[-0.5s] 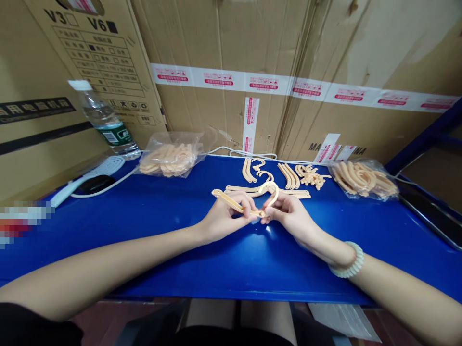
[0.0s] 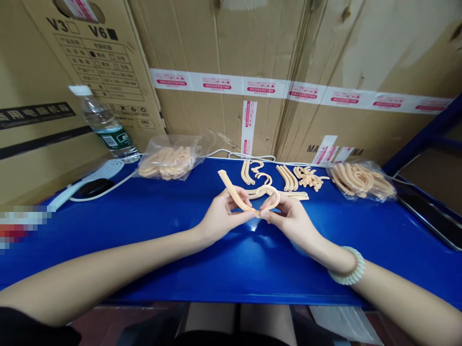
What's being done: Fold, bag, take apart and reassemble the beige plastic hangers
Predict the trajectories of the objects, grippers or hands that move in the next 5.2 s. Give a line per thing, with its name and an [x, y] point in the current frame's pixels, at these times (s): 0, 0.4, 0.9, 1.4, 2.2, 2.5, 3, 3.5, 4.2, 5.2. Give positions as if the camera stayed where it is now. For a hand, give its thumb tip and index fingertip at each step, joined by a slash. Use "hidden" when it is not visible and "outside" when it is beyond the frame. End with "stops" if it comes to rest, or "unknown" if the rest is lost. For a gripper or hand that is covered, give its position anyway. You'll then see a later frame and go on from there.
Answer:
beige hanger hook: [271, 194] [261, 192] [258, 188] [257, 187] [245, 189] [249, 197] [248, 199] [248, 198] [249, 190] [251, 192]
beige hanger arm: [284, 178] [284, 178] [282, 173] [287, 170] [280, 182] [274, 192] [274, 193] [275, 192] [271, 195] [277, 191]
left hand: [258, 214]/[247, 199] [260, 218]/[247, 204] [259, 213]/[247, 201] [259, 212]/[247, 198] [256, 215]/[241, 200] [256, 223]/[245, 209] [255, 225]/[246, 212] [257, 223]/[246, 211] [259, 216]/[243, 206] [258, 220]/[242, 207]
right hand: [258, 212]/[266, 214] [273, 187]/[273, 197] [285, 187]/[280, 188] [296, 166]/[293, 166] [268, 203]/[270, 195] [263, 215]/[261, 199] [263, 217]/[260, 200] [262, 217]/[262, 205] [254, 224]/[260, 206] [260, 214]/[262, 207]

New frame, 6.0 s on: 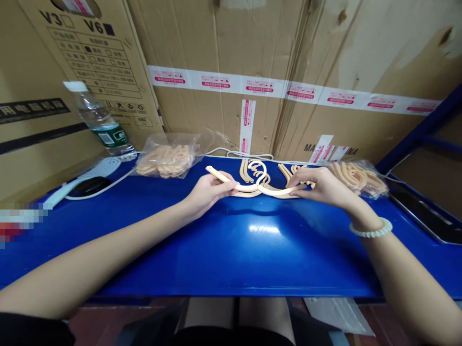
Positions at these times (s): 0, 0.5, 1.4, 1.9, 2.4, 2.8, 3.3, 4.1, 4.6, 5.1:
beige hanger arm: [232, 184] [245, 200] stops
beige hanger hook: [260, 169] [269, 180] stops
beige hanger arm: [282, 192] [284, 202] stops
left hand: [240, 183]/[232, 182] [236, 198]/[231, 197] [233, 195]/[229, 197] [234, 196]/[230, 198] [234, 196]/[232, 198] [235, 191]/[225, 198] [226, 182]/[226, 185] stops
right hand: [289, 193]/[289, 192] [299, 202]/[298, 204] [301, 197]/[296, 194] [304, 199]/[303, 200] [289, 228]/[292, 223] [284, 241]/[289, 235] [289, 264]/[292, 248] [291, 272]/[296, 253] stops

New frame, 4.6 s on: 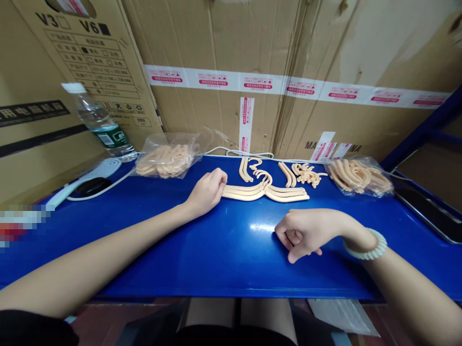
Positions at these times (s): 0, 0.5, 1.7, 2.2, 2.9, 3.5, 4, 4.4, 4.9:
beige hanger arm: [241, 170] [241, 170] [241, 170] [241, 170] [241, 170] [244, 173] [243, 172] [243, 172] [247, 182]
beige hanger hook: [256, 161] [256, 161] [256, 161] [256, 161] [256, 161] [258, 161] [258, 158] [284, 164] [275, 185]
left hand: [221, 182]/[224, 184] [224, 180]/[226, 181] [230, 184]/[224, 189] [228, 182]/[220, 190] [227, 182]/[231, 181] [241, 176]/[249, 176] [240, 177]/[243, 178] [247, 179]/[252, 179] [254, 194]/[252, 183]
right hand: [289, 274]/[296, 253] [290, 273]/[296, 252] [283, 263]/[292, 248] [284, 261]/[292, 248] [282, 255]/[287, 244] [261, 166]/[256, 163] [258, 157]/[257, 157] [281, 159]/[279, 163] [275, 184]/[275, 186]

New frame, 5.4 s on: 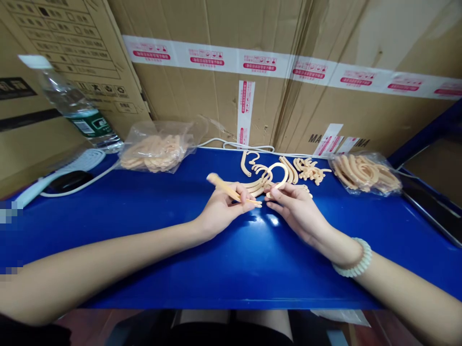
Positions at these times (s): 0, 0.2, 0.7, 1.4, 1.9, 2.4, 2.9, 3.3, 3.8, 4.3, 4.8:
beige hanger arm: [232, 191] [230, 195] [229, 198] [230, 198] [241, 184] [232, 185] stops
beige hanger hook: [279, 175] [270, 178] [266, 182] [270, 183] [265, 189] [257, 180] [257, 181] [255, 179] [242, 186] stops
beige hanger arm: [289, 169] [289, 169] [289, 169] [289, 169] [289, 169] [289, 169] [286, 166] [284, 156] [277, 164] [282, 179] [281, 180]
left hand: [257, 204]/[244, 204] [256, 204]/[242, 207] [257, 206]/[244, 212] [259, 209]/[246, 211] [259, 208]/[250, 193] [260, 207]/[250, 192] [260, 207]/[250, 192] [260, 205]/[249, 191] [260, 206]/[248, 190] [259, 207]/[249, 197] [260, 208]/[249, 198]
right hand: [269, 191]/[273, 193] [265, 192]/[266, 195] [262, 197]/[266, 199] [259, 198]/[270, 202] [255, 204]/[264, 208] [286, 174]/[284, 177] [287, 177]/[283, 178] [305, 154]/[298, 152] [270, 192]/[272, 183] [263, 205]/[264, 196] [262, 209]/[261, 199]

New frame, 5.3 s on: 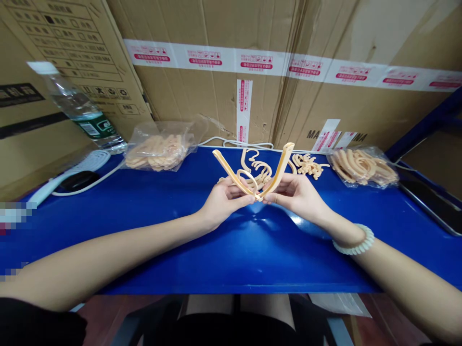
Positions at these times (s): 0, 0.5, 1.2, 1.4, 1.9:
beige hanger arm: [232, 175] [232, 173] [234, 176] [237, 187] [241, 198]
beige hanger hook: [248, 178] [252, 170] [263, 159] [262, 167] [263, 176]
beige hanger arm: [279, 172] [286, 171] [282, 186] [281, 192] [281, 201]
left hand: [258, 199]/[249, 187] [256, 196]/[243, 183] [232, 173]/[226, 168] [232, 185]/[227, 181] [234, 197]/[225, 193]
right hand: [261, 200]/[263, 191] [260, 194]/[265, 188] [290, 188]/[294, 185] [291, 192]/[295, 191] [292, 205]/[299, 199]

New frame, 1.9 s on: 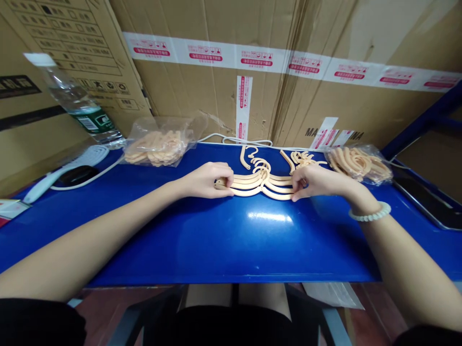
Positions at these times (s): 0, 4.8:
beige hanger arm: [281, 196] [290, 185]
left hand: [235, 193]/[226, 189] [234, 170]/[237, 170]
right hand: [291, 200]/[297, 195] [359, 89]/[350, 85]

